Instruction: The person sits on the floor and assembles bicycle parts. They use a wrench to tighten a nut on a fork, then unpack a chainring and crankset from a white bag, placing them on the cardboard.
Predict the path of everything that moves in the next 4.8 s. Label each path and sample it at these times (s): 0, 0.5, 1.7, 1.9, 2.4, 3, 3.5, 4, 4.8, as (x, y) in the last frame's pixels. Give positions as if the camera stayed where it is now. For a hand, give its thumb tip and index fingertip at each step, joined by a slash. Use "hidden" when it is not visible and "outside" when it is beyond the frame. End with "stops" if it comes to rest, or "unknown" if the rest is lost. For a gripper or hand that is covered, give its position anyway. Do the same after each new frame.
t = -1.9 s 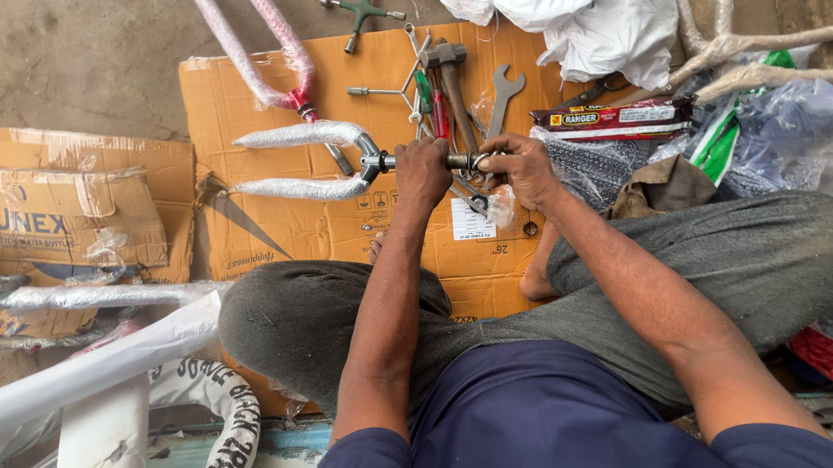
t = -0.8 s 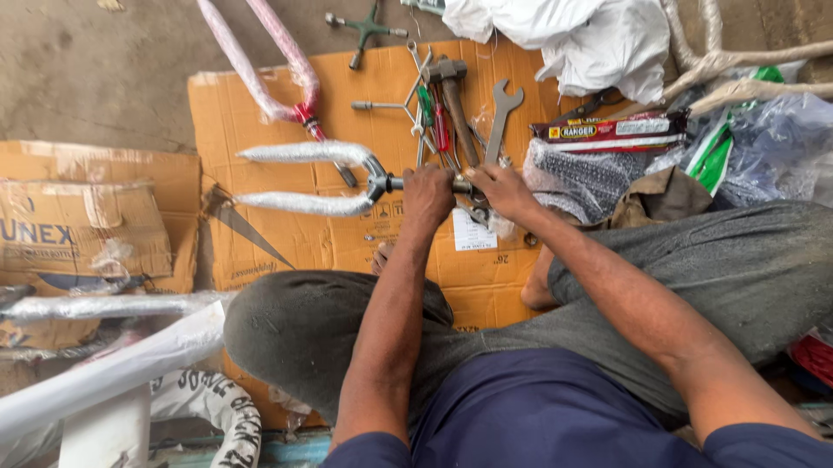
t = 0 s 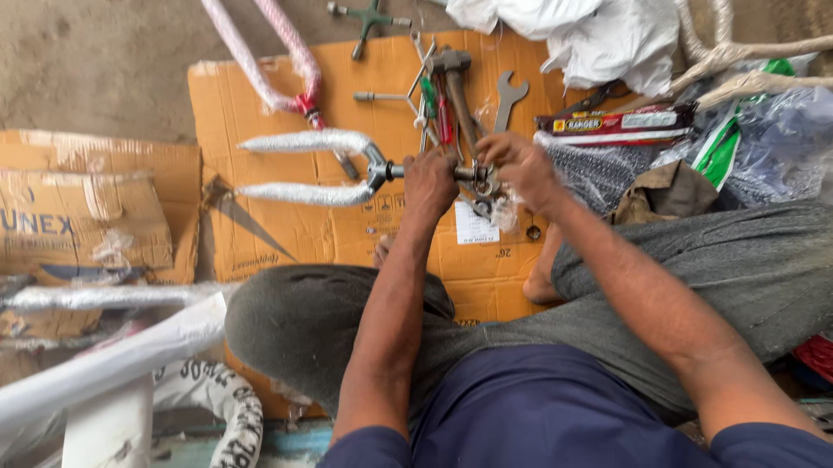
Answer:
dark bicycle fork in silvery wrap: (376, 169) (374, 168) (375, 170) (377, 170) (372, 169) (373, 172) (373, 170) (372, 170) (314, 123)
metal ring nut: (478, 170) (475, 173) (476, 175) (486, 175) (484, 172) (482, 176) (483, 173) (496, 171) (494, 173)
left hand: (450, 169)/(454, 169) (452, 166)/(453, 165) (449, 170)/(452, 169) (448, 172)/(452, 173) (446, 173)/(449, 173) (447, 172)/(449, 173) (445, 170)/(449, 172) (446, 169)/(448, 170) (360, 101)/(350, 103)
right hand: (486, 166)/(479, 159) (479, 171)/(474, 161) (481, 170)/(480, 161) (484, 167)/(484, 166) (480, 165)/(479, 161) (487, 176)/(480, 163) (484, 164)/(485, 162) (482, 171)/(479, 155) (495, 184)/(493, 170)

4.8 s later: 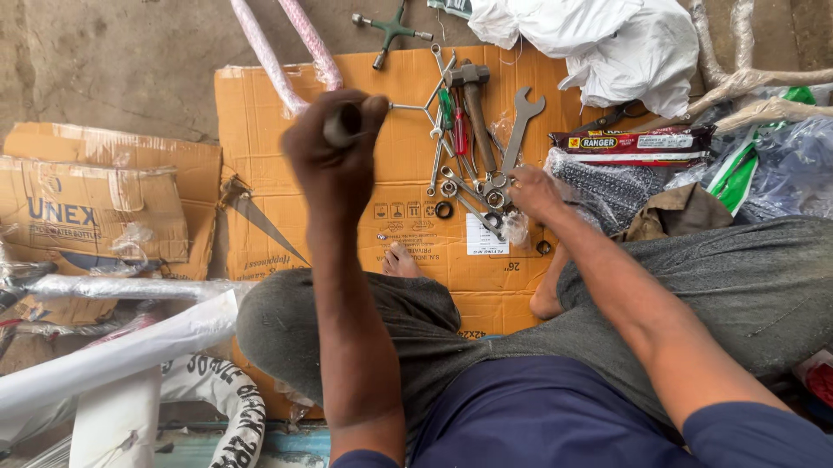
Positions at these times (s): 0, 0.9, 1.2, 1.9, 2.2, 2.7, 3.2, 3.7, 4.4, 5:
dark bicycle fork in silvery wrap: (341, 130) (346, 140) (348, 144) (343, 146) (349, 148) (339, 145) (396, 183) (323, 72) (308, 123) (326, 98)
red bicycle fork in plastic wrap: (302, 72) (302, 72) (302, 72) (302, 72) (302, 72) (302, 72) (302, 72) (302, 72) (302, 72) (320, 73)
metal ring nut: (510, 181) (453, 30) outside (428, 8) (445, 15) (442, 26) (488, 125) (519, 192) (518, 194) (509, 188)
left hand: (389, 111)/(378, 112) (388, 112)/(365, 104) (389, 113)/(366, 104) (413, 117)/(373, 95) (399, 131)/(378, 102) (416, 149)/(449, 147) (480, 149)/(496, 168) (365, 95)/(363, 104) (348, 152)/(336, 154) (385, 130)/(372, 140)
right hand: (510, 191)/(509, 177) (474, 36)/(464, 31) outside (416, 35)/outside (424, 46)/outside (423, 60)/(434, 20) (553, 169)/(574, 160) (507, 191)/(506, 178) (509, 197)/(506, 184) (503, 196)/(499, 178)

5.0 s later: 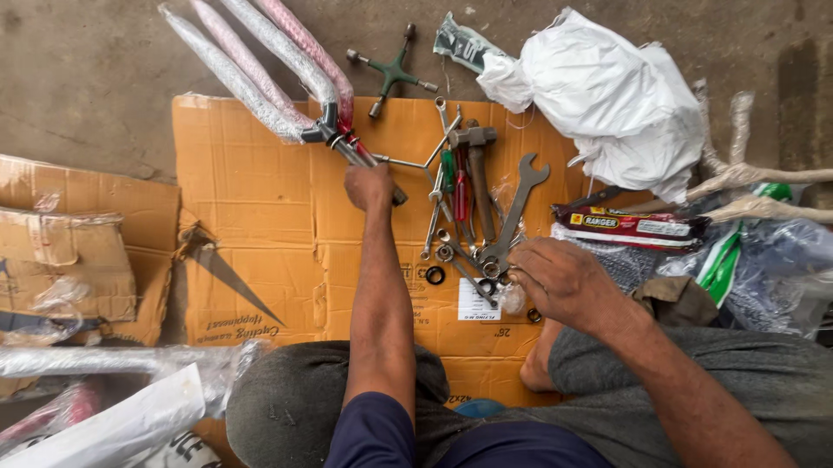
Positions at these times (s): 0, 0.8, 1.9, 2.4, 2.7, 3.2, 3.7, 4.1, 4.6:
dark bicycle fork in silvery wrap: (327, 131) (345, 76) stops
red bicycle fork in plastic wrap: (341, 134) (361, 68) stops
white woven bag: (579, 75) (579, 75) (561, 89) (510, 208) (477, 239) (541, 242) (548, 207) (518, 218) (529, 230)
left hand: (383, 168)/(367, 175) (437, 124)/(420, 127) (466, 237)/(453, 215) (407, 195)/(439, 198) (373, 220)/(408, 203) (485, 224)/(459, 229) (489, 237)/(475, 207) (503, 269)/(466, 229) (487, 268)/(447, 201)
right hand: (515, 280)/(514, 263) (565, 230)/(569, 223) (574, 87)/(571, 100) (703, 158)/(650, 194) (646, 163)/(594, 193) (546, 166)/(512, 170) (589, 178)/(541, 157) (579, 197)/(524, 158) (576, 213)/(521, 173)

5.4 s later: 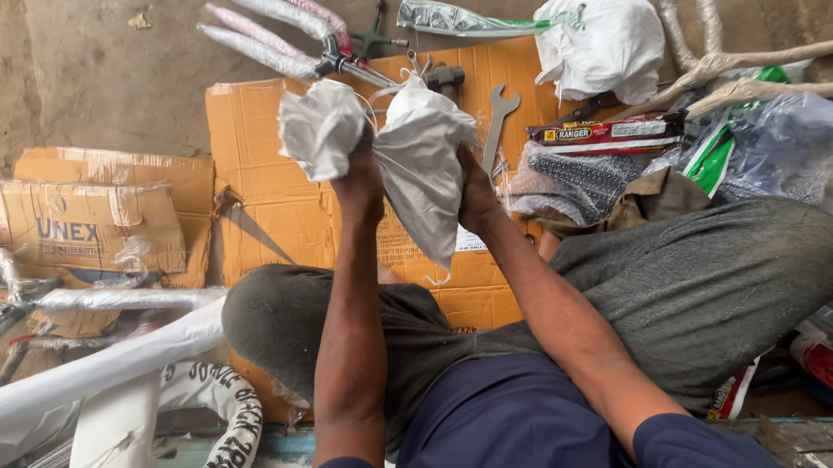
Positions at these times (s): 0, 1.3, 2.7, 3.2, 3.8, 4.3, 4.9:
white woven bag: (410, 156) (356, 176) (359, 171) (362, 176) (366, 169) stops
large metal scissors: (583, 110) hidden (451, 154) (459, 159) (403, 224) stops
left hand: (367, 134)/(360, 121) (349, 172)/(335, 168) (356, 164)/(346, 165) (329, 162)/(330, 162) (326, 158)/(336, 156) (331, 156)/(341, 157) (334, 149)/(337, 145)
right hand: (463, 141)/(431, 142) (566, 124)/(562, 117) (468, 167)/(468, 165) (465, 184)/(468, 164) (416, 278)/(431, 247) (405, 271)/(419, 232) (409, 266)/(420, 229)

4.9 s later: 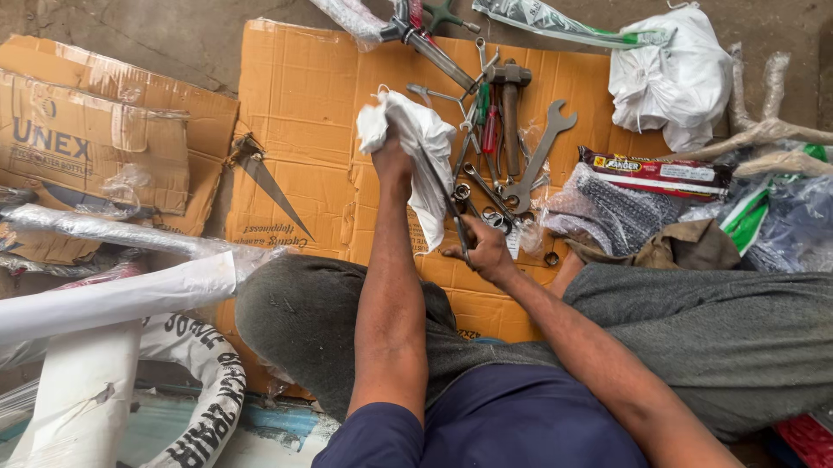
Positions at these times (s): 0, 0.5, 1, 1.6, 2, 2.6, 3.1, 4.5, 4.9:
white woven bag: (419, 149) (382, 115) (399, 139) (406, 150) (402, 151) (363, 135) (399, 138) (363, 54) (235, 392)
large metal scissors: (452, 208) (610, 135) (601, 118) (589, 132) stops
left hand: (390, 121)/(390, 117) (416, 114)/(407, 101) (366, 146)/(365, 146) (377, 184)/(375, 191) (373, 187)/(355, 192) (338, 182)/(351, 189) (348, 172)/(355, 173) (380, 138)/(333, 34) (298, 320)/(286, 301)
right hand: (444, 257)/(458, 222) (570, 147)/(606, 142) (567, 151)/(578, 146) (434, 228)/(444, 216) (418, 212)/(431, 209) (388, 168)/(402, 179) (458, 150)/(459, 154) (373, 75)/(345, 53) (391, 135)/(390, 130)

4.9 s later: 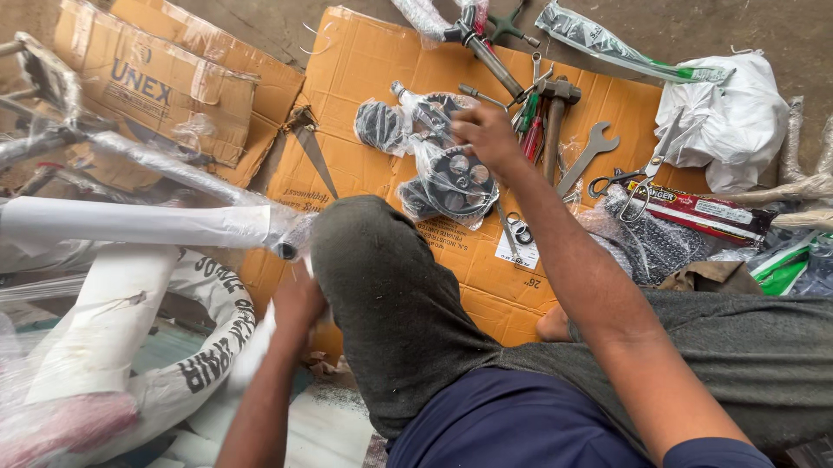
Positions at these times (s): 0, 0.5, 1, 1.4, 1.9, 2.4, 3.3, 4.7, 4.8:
white woven bag: (258, 344) (286, 406) (344, 138) (427, 74) (413, 53) (459, 79) (465, 144) (523, 182) (527, 176)
plastic-wrapped chainring and crank: (456, 179) (451, 192) (442, 165) (442, 165) (442, 165) (442, 165) hidden hidden hidden
left hand: (328, 291)/(320, 272) (347, 351)/(339, 353) (313, 181)/(315, 177) (323, 142)/(303, 134) (409, 101)/(401, 88) (424, 81)/(400, 77) (438, 180)/(436, 170) (481, 158)/(483, 137) (469, 153)/(473, 139)
right hand: (454, 129)/(453, 125) (484, 191)/(494, 176) (425, 153)/(423, 139) (445, 100)/(460, 83) (448, 99)/(478, 59) (489, 78)/(496, 64) (549, 65)/(542, 46) (570, 141)/(584, 98) (584, 140)/(602, 103)

